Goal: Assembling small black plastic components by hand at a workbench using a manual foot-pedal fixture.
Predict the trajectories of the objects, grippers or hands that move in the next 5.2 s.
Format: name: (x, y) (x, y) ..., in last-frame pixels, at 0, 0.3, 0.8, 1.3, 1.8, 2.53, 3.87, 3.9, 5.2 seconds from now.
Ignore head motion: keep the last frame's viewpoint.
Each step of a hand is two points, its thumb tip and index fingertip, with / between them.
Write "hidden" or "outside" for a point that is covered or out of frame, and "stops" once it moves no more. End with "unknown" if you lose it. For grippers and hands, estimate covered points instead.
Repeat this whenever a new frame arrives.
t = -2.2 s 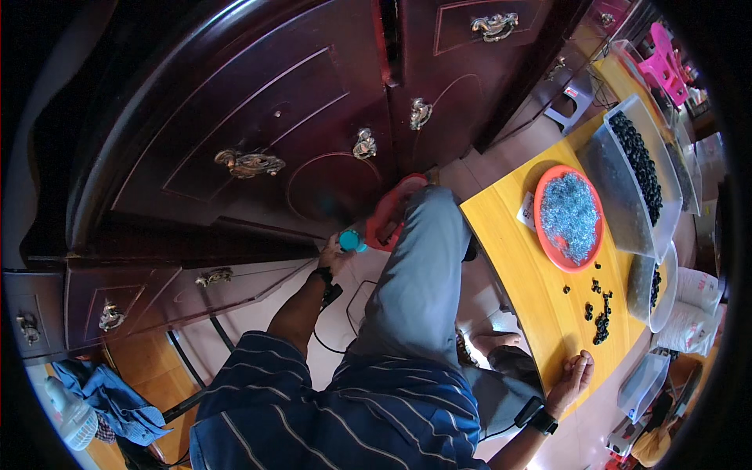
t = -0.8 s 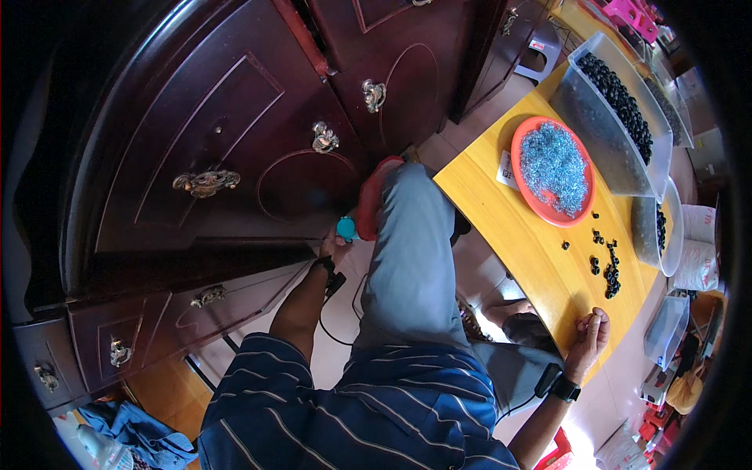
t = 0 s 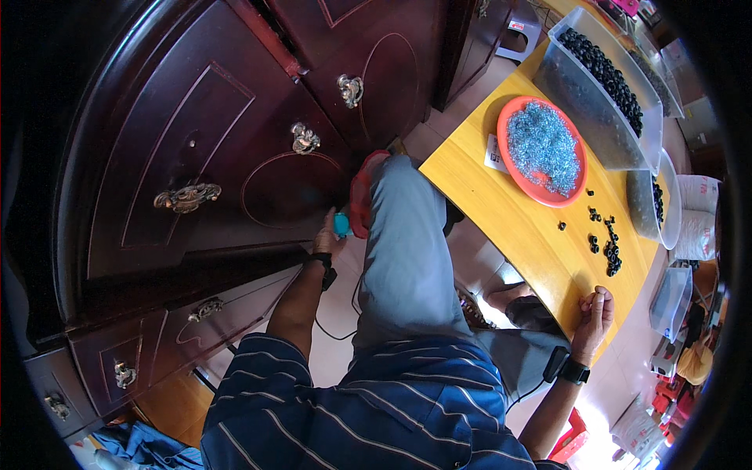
bottle with teal flip lid: (341, 224) (344, 223) (343, 226) (347, 227) (334, 222) (329, 236) hidden hidden hidden
left hand: (345, 237)/(331, 205) (344, 237)/(337, 204) (338, 239)/(340, 208) (355, 237)/(336, 213) (318, 216)/(320, 223) (299, 237)/(313, 242) (502, 233)/(506, 220) (515, 240)/(520, 226) (524, 167)/(525, 160)

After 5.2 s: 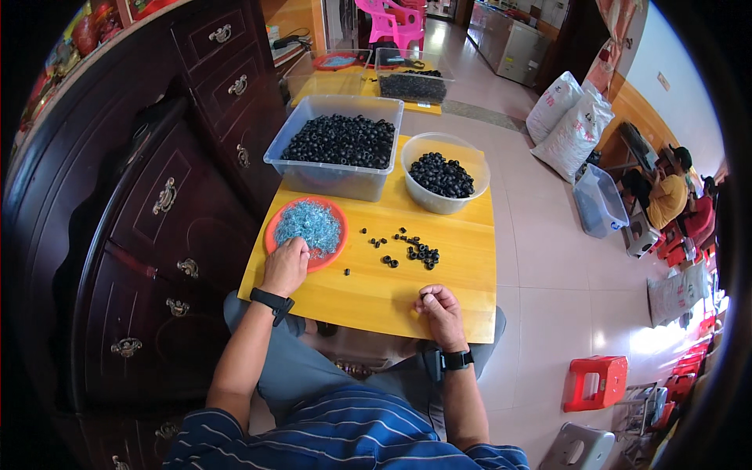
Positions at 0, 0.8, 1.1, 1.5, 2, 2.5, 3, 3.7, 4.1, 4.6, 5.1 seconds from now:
small black plastic part: hidden (368, 299) (356, 309) hidden hidden hidden (379, 294) stops
black plastic ring: (385, 260) (385, 260) (385, 260) (385, 260) (385, 260) (385, 260) (386, 260) (372, 324) (367, 328) (362, 334) (360, 329)
left hand: (304, 254)/(302, 249) (308, 253)/(307, 242) (334, 280)/(333, 263) (352, 307)/(356, 288) (354, 304)/(354, 303) (347, 321)/(346, 322) (325, 327)/(324, 327) (364, 323)/(362, 321) (361, 330)/(361, 325) (357, 332)/(359, 327) (356, 330)/(362, 320)
right hand: (427, 296)/(423, 293) (375, 298)/(369, 297) (362, 304)/(356, 305) (362, 305)/(354, 310) (367, 308)/(358, 308) (385, 294)/(389, 291) (396, 267)/(403, 258) (379, 329)/(379, 316) (366, 338)/(367, 326) (364, 340)/(361, 330) (373, 326)/(361, 323)

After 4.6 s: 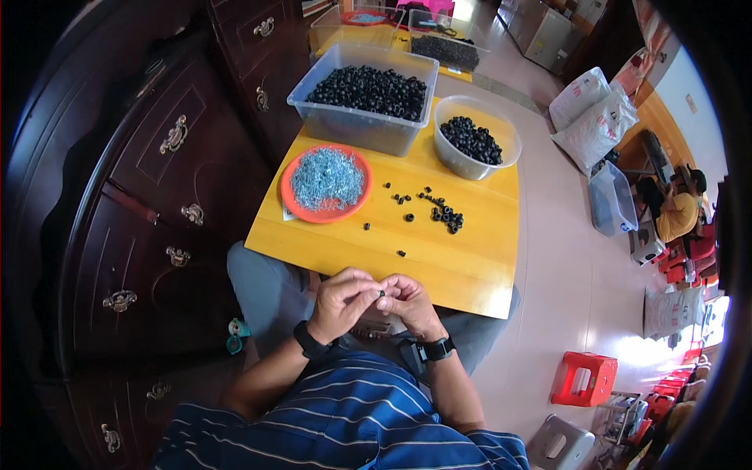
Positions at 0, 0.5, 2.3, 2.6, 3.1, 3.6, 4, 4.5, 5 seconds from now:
small black plastic part: (402, 254) (402, 254) (408, 265) (402, 265) (399, 268) (402, 273) (397, 279) (397, 277) (391, 278)
black plastic ring: (382, 294) (381, 288) (413, 265) (406, 265) (404, 267) (407, 272) (403, 279) (401, 276) (394, 277)
left hand: (376, 292)/(378, 287) (376, 289)/(383, 279) (389, 256)/(389, 257) (389, 264)/(393, 257) (389, 269)/(392, 263) (392, 275)/(393, 270) (393, 290)/(403, 273) (397, 286)/(401, 269) (392, 286)/(395, 269)
right hand: (380, 301)/(378, 290) (391, 287)/(378, 282) (419, 259)/(403, 258) (412, 264)/(398, 259) (407, 270)/(397, 262) (410, 272)/(398, 266) (405, 274)/(392, 282) stops

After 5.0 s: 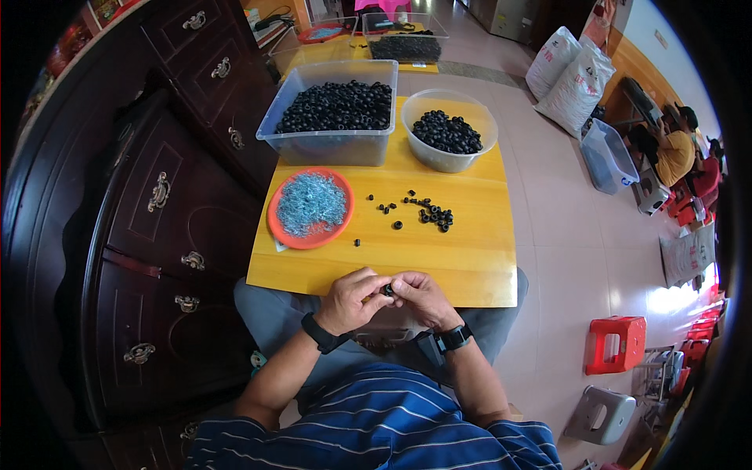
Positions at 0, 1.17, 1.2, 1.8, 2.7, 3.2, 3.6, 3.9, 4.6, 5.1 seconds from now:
small black plastic part: (387, 290) (390, 283) (390, 283) (384, 280) (390, 298) (388, 306) stops
black plastic ring: (387, 290) (390, 283) (390, 283) (384, 280) (390, 298) (388, 306) stops
left hand: (390, 297)/(390, 280) (390, 293)/(391, 278) (389, 292)/(389, 279) (378, 284)/(375, 279) (387, 304)/(386, 289) (387, 319)/(388, 301) (386, 317)/(381, 298) (386, 313)/(378, 297) (390, 318)/(393, 297) (389, 315)/(389, 295)
right hand: (397, 280)/(387, 290) (402, 275)/(393, 284) (402, 275)/(392, 283) (395, 277)/(385, 273) (399, 294)/(394, 284) (396, 302)/(393, 294) (393, 293)/(388, 297) (393, 294)/(392, 296) (398, 297)/(396, 295) (395, 299)/(386, 301)

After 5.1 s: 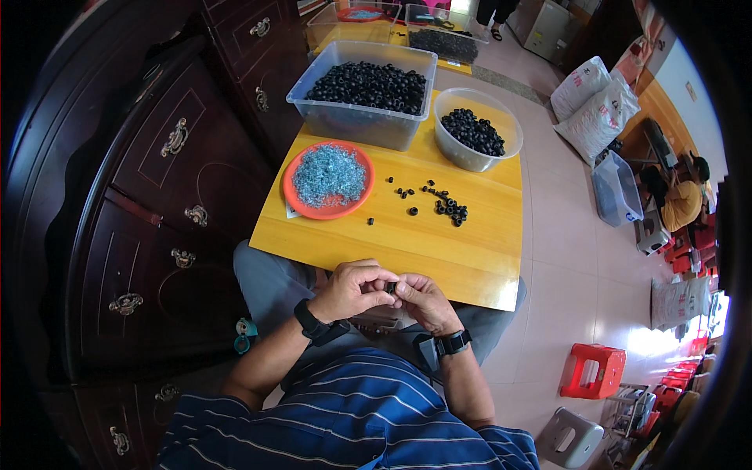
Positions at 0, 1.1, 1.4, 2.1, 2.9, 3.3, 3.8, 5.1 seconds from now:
left hand: (392, 299)/(396, 278) (394, 303)/(392, 290) (392, 299)/(393, 282) (386, 295)/(388, 284) (359, 296)/(362, 288) (359, 303)/(362, 298) (350, 302)/(355, 297) (360, 335)/(364, 331)
right hand: (400, 283)/(390, 285) (398, 292)/(392, 298) (400, 283)/(392, 290) (399, 282)/(388, 290) (486, 134)/(487, 144) (505, 151)/(502, 150) (578, 289)/(570, 282) (459, 426)/(481, 415)

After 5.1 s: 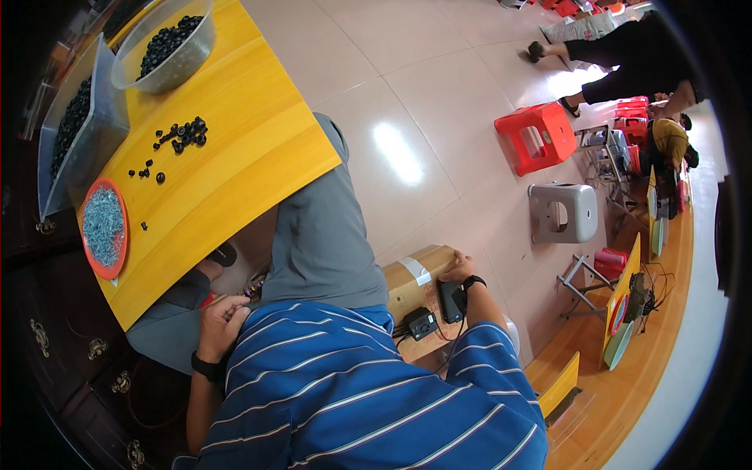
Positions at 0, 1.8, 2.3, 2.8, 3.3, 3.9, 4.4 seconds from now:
black cable: hidden (450, 238) (366, 233) (400, 294) (479, 134) (389, 195) (417, 226)
left hand: (244, 310)/(245, 302) (409, 348)/(420, 332) (325, 260)/(330, 268) (349, 260)/(355, 248) (372, 312)/(387, 277) (356, 224)/(356, 235) (357, 217)/(360, 224)

